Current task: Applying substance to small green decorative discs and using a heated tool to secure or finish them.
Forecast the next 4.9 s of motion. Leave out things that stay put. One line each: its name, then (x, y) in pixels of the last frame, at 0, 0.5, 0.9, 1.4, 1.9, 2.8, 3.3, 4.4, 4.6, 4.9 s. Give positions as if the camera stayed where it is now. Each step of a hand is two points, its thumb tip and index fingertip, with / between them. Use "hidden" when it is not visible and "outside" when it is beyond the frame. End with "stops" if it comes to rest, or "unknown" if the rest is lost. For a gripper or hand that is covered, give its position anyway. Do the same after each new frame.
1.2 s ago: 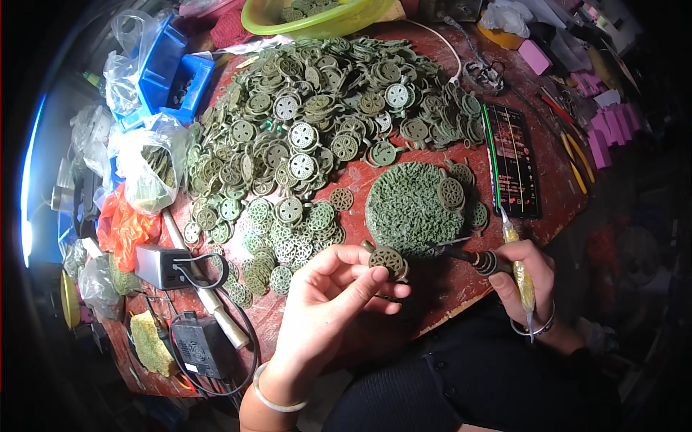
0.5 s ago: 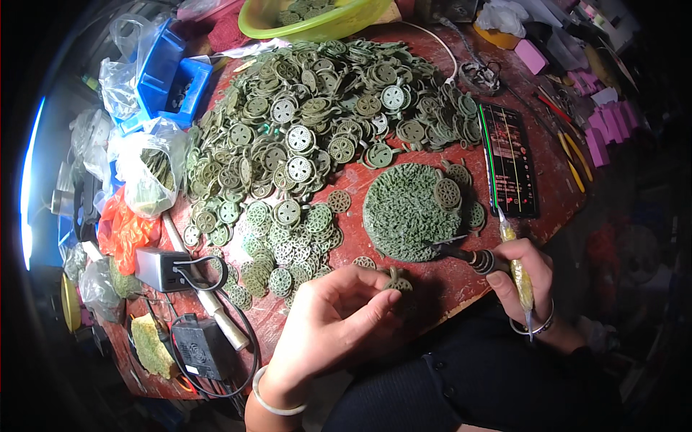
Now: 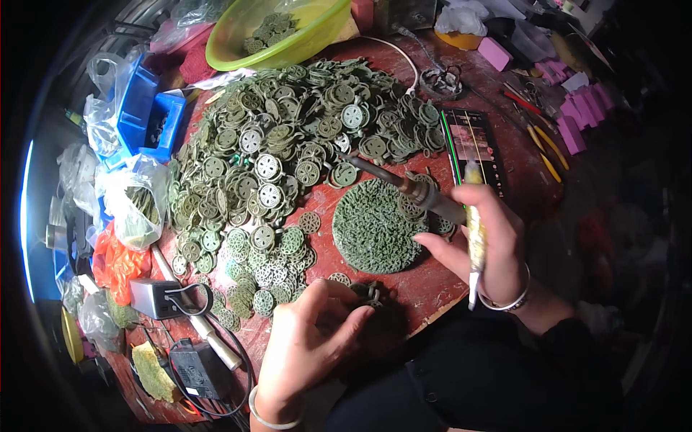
small green perforated disc ornament: (372, 299) (366, 296) (363, 294) (359, 293) (357, 291) (360, 287) (360, 286) (367, 290) stops
soldering iron: (419, 192) (390, 201) (351, 285) (448, 238) (445, 239) (438, 274) (436, 275) (428, 279) stops
yellow double-ended carving tool: (475, 229) (450, 236) (421, 287) (491, 265) (489, 265) (481, 283) stops
left hand: (364, 311)/(352, 307) (351, 296)/(349, 290) (344, 290)/(350, 275) (354, 296)/(355, 279) (353, 296)/(354, 282) (355, 292)/(355, 285) stops
right hand: (426, 238)/(456, 197) (410, 236)/(429, 196) (375, 304)/(388, 267) (459, 258)/(476, 237) (456, 257)/(472, 239) (444, 288)/(459, 267) (442, 290)/(458, 268) (437, 292)/(452, 270) stops

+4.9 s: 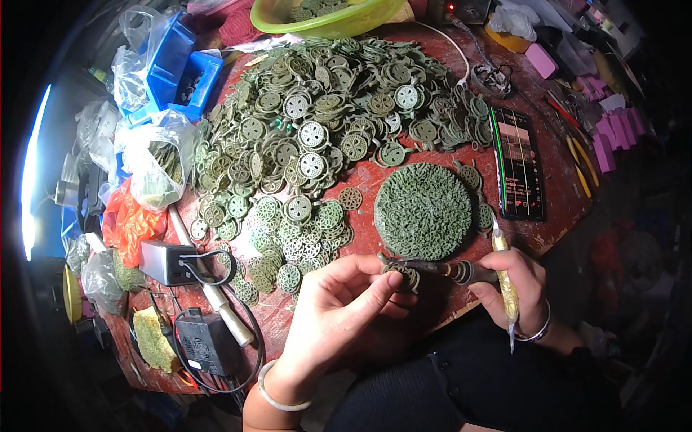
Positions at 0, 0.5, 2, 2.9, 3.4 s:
soldering iron: (461, 271) (462, 270) (485, 246) (478, 275) (474, 277)
yellow double-ended carving tool: (506, 283) (506, 283) (522, 272) (520, 283) (516, 287)
right hand: (466, 286)/(486, 265) (466, 287)/(487, 264) (489, 261)/(507, 246) (482, 288)/(499, 268) (479, 290)/(495, 269)

